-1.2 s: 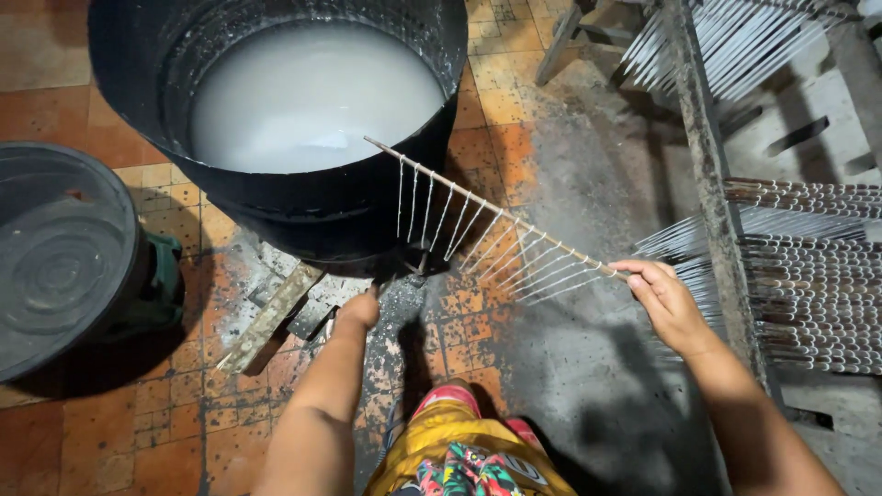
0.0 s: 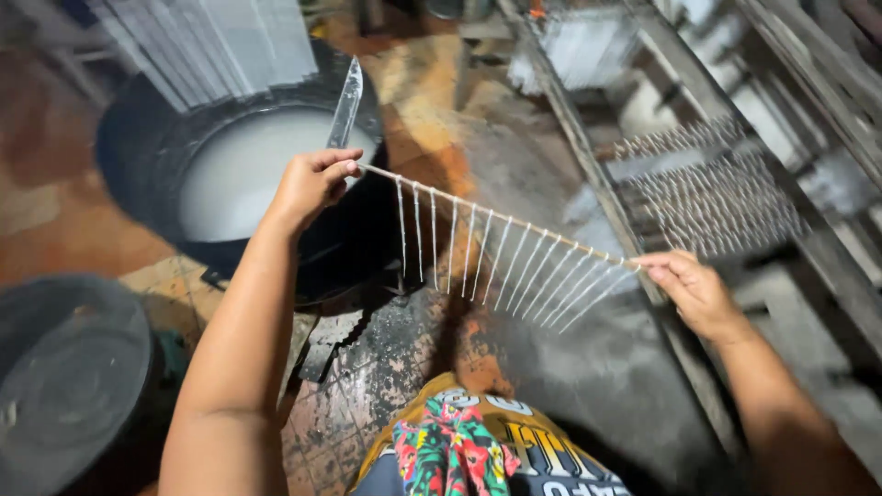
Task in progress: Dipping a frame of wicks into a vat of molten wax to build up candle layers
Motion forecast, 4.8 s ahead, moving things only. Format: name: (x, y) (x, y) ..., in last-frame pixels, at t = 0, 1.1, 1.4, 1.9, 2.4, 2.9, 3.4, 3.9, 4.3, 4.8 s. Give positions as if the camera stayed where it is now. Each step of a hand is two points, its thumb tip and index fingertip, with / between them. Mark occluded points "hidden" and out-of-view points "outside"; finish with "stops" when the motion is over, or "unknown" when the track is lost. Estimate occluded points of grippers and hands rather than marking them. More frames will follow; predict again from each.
wooden stick with hanging wicks: (496, 216) outside outside (869, 294) (760, 286) (725, 272) (723, 259) (728, 257) stops
knife: (345, 113) (718, 18) (866, 44) (778, 170) (663, 226) (635, 233) (629, 229) (630, 228) (628, 225) (516, 263)
left hand: (355, 166)/(361, 153) (716, 82)/(705, 83) (852, 107)/(847, 108) (765, 225)/(769, 233) (677, 279)/(671, 275) (651, 281)/(647, 278) (651, 276)/(644, 274) (653, 276)/(646, 274) (656, 273)/(645, 265) (532, 304)/(521, 295)
right hand: (654, 272)/(637, 263) outside outside outside (867, 285)/(854, 289) (807, 253)/(800, 255) (792, 244)/(790, 240) (795, 247)/(792, 241) (798, 246)/(798, 244) (779, 297)/(766, 296)

